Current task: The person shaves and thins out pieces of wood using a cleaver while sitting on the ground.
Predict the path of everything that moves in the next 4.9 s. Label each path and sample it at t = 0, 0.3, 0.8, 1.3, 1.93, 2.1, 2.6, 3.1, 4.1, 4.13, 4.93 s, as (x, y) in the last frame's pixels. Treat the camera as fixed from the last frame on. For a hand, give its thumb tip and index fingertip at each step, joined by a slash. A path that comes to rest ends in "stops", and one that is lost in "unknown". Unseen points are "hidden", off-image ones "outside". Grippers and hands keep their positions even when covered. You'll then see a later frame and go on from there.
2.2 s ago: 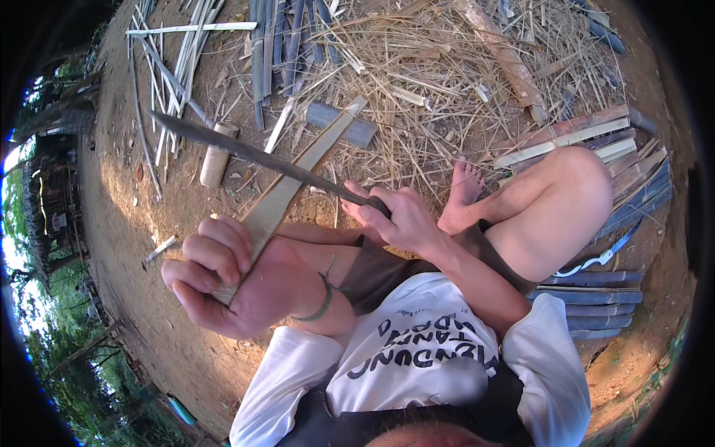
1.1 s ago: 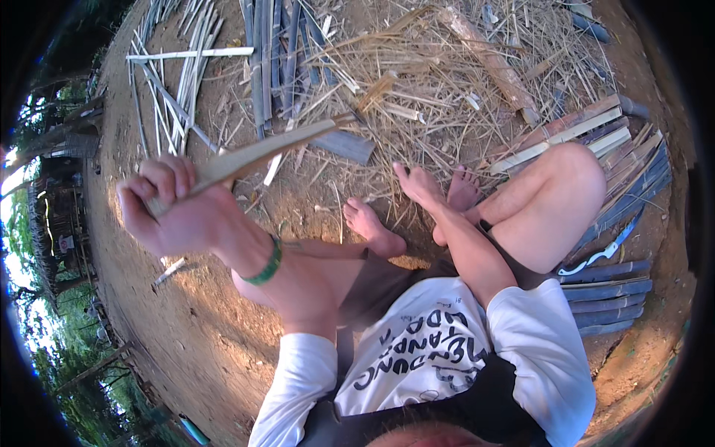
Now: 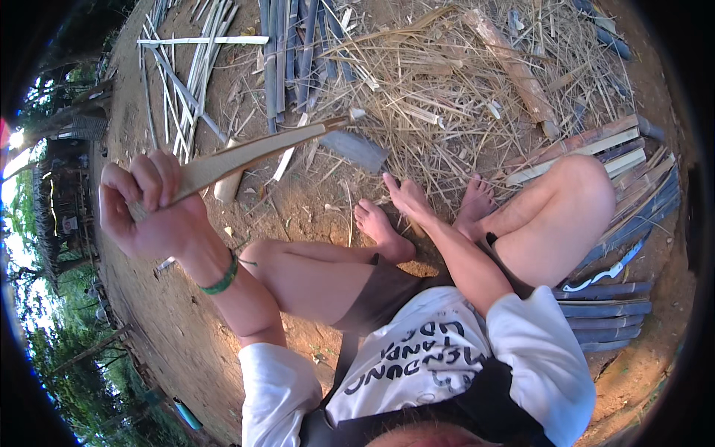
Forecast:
long bamboo strip with dark bark: (246, 154) (246, 156) (235, 156) (238, 151) (236, 136) (239, 123) (245, 88) (223, 104) (273, 213) (276, 210) (290, 208)
cleaver with wooden handle: (366, 151) (328, 161) (353, 164) (375, 160) (369, 161) (373, 162) (376, 171) (401, 171) (228, 189) (221, 191) (302, 160)
left hand: (102, 193)/(131, 203) (107, 194)/(134, 206) (103, 180)/(125, 187) (103, 178)/(129, 185) (99, 157)/(126, 144) (101, 137)/(124, 120) (134, 65)/(126, 61) (88, 100)/(82, 107) (255, 237)/(212, 251) (257, 238)/(213, 251) (249, 246)/(213, 265)
right hand: (380, 174)/(388, 193) (358, 191)/(366, 208) (376, 189)/(386, 202) (388, 180)/(398, 206) (384, 181)/(395, 204) (383, 180)/(388, 207) (384, 196)/(393, 219) (409, 197)/(414, 223) (332, 273)/(347, 290) (331, 276)/(347, 291) (345, 218)/(363, 234)

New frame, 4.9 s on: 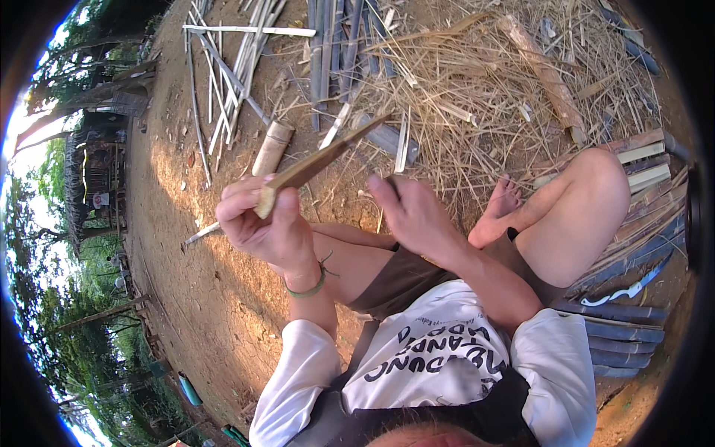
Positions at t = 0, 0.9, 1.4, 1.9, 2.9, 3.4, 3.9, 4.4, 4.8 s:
long bamboo strip with dark bark: (326, 155) (314, 137) (296, 121) (286, 119) (286, 111) (278, 118) (272, 121) (301, 124) (322, 134)
cleaver with wooden handle: (341, 129) (411, 141) (411, 148) (365, 132) (402, 145) (409, 141) (380, 112) (318, 108) (277, 117)
left hand: (285, 183)/(249, 197) (243, 163)/(217, 172) (199, 136)/(183, 140) (187, 135)/(174, 138) (184, 122)/(171, 125) (178, 127)/(169, 135) (178, 156)/(181, 129) (262, 139)/(233, 131) (284, 157)/(254, 149)
right hand: (374, 183)/(390, 203) (422, 162)/(431, 188) (418, 167)/(426, 193) (383, 163)/(396, 192) (421, 165)/(432, 187) (420, 159)/(427, 190) (402, 145)/(403, 178) (386, 186)/(384, 235) (367, 199)/(379, 234)

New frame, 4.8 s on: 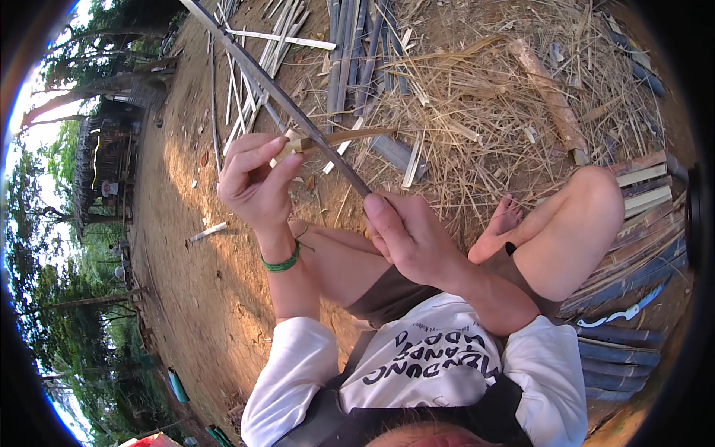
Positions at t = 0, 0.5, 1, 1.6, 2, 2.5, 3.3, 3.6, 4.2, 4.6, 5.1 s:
long bamboo strip with dark bark: (337, 136) (338, 146) (333, 154) (336, 141) (332, 146) (325, 156) (300, 134) (295, 151) (315, 168) (325, 159) (333, 158)
cleaver with wooden handle: (299, 117) (307, 133) (287, 158) (398, 146) (379, 155) (405, 157) (412, 152) (397, 155) (391, 170) (395, 168) (386, 176)
left hand: (302, 154)/(276, 143) (302, 167)/(276, 157) (291, 184)/(266, 176) (277, 175)/(254, 162) (270, 186)/(244, 169) (264, 192)/(242, 178) (198, 158)/(218, 147) (165, 177)/(199, 181) (187, 202)/(216, 212) (208, 187)/(232, 201) (211, 188)/(236, 200)
right hand: (373, 195)/(381, 232) (367, 206)/(383, 226) (358, 220)/(382, 234) (414, 172)/(418, 197) (403, 181)/(408, 203) (414, 180)/(423, 194) (423, 167)/(431, 192) (409, 174)/(419, 201) (409, 200)/(414, 217) (417, 197)/(418, 209) (411, 205)/(413, 219)

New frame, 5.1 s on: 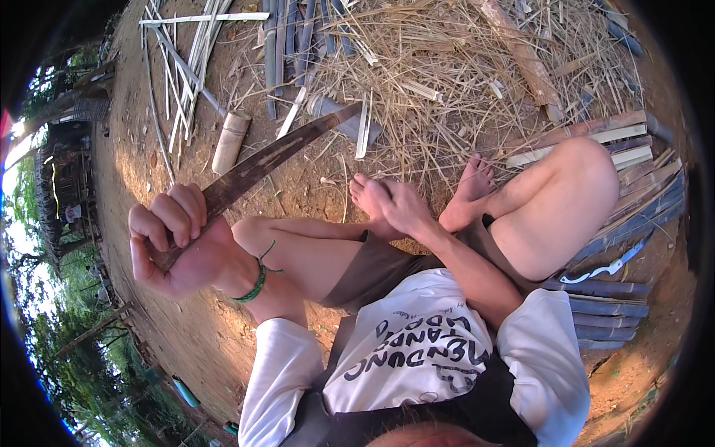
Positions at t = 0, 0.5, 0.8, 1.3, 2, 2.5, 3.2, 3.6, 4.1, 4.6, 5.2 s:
long bamboo strip with dark bark: (263, 163) (264, 161) (264, 163) (260, 165) (259, 160) (258, 159) (255, 163) (254, 161) (240, 146) (245, 136) (247, 133)
cleaver with wooden handle: (338, 154) (309, 144) (362, 158) (365, 157) (324, 152) (333, 154) (321, 148) (335, 152) (357, 151) (325, 146) (368, 150)
left hand: (132, 244)/(163, 246) (131, 240)/(163, 242) (132, 244)/(164, 246) (134, 244)/(162, 243) (128, 236)/(159, 235) (125, 239)/(154, 233) (122, 246)/(153, 234) (116, 239)/(146, 224) (89, 231)/(133, 202) (81, 217)/(126, 183) (79, 202)/(125, 177)
right hand: (371, 184)/(375, 196) (363, 192)/(369, 192) (367, 186)/(366, 180) (379, 182)/(378, 183) (363, 188)/(362, 189) (364, 183)/(365, 193) (365, 194)/(370, 184) (362, 184)/(363, 193) (376, 176)/(382, 193) (358, 182)/(367, 194) (382, 174)/(390, 188)

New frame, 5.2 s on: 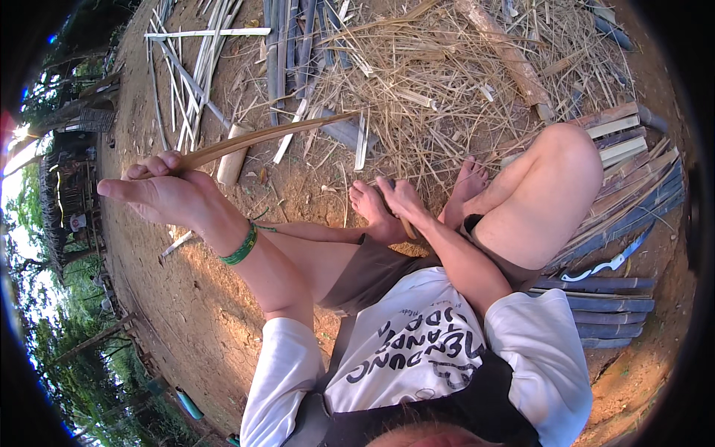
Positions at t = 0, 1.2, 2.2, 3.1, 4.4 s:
long bamboo strip with dark bark: (248, 139) (247, 135) (278, 96) (304, 88) (258, 167)
cleaver with wooden handle: (363, 159) (363, 154) (327, 75) (456, 2) (287, 170)
left hand: (98, 192)/(139, 175) (96, 183)/(137, 168) (214, 65)/(204, 36) (184, 206)/(179, 168) (161, 247)/(189, 214)
right hand: (377, 180)/(386, 195) (374, 178)/(384, 191) (313, 133)/(329, 128) (433, 8)/(415, 13) (315, 190)/(330, 204)

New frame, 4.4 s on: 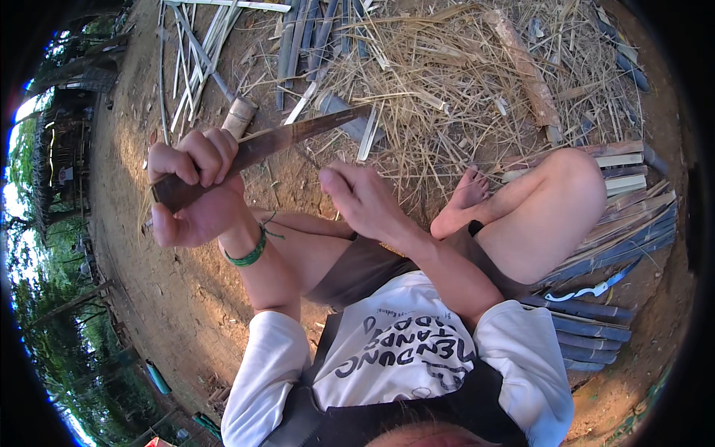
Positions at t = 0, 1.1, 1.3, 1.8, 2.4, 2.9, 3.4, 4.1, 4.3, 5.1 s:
long bamboo strip with dark bark: (274, 140) (295, 132) (287, 133) (252, 134) (234, 138) (244, 133) (237, 136) (236, 112) (237, 118) (258, 100)
cleaver with wooden handle: (296, 149) (341, 133) (384, 129) (384, 134) (267, 138) (341, 145) (353, 148) (299, 130) (284, 125) (340, 125)
left hand: (150, 217)/(186, 181) (170, 242)/(205, 194) (160, 232)/(196, 188) (104, 203)/(144, 166) (101, 224)/(127, 139) (102, 230)/(130, 145) (98, 217)/(135, 151) (85, 131)/(107, 113) (86, 143)/(109, 110) (110, 132)/(140, 110)
right hand: (324, 174)/(334, 192) (365, 158)/(377, 178) (394, 151)/(405, 175) (399, 152)/(413, 174) (309, 181)/(326, 201) (354, 166)/(359, 193) (367, 167)/(371, 188) (335, 165)/(348, 191) (330, 170)/(341, 191) (363, 154)/(370, 177)

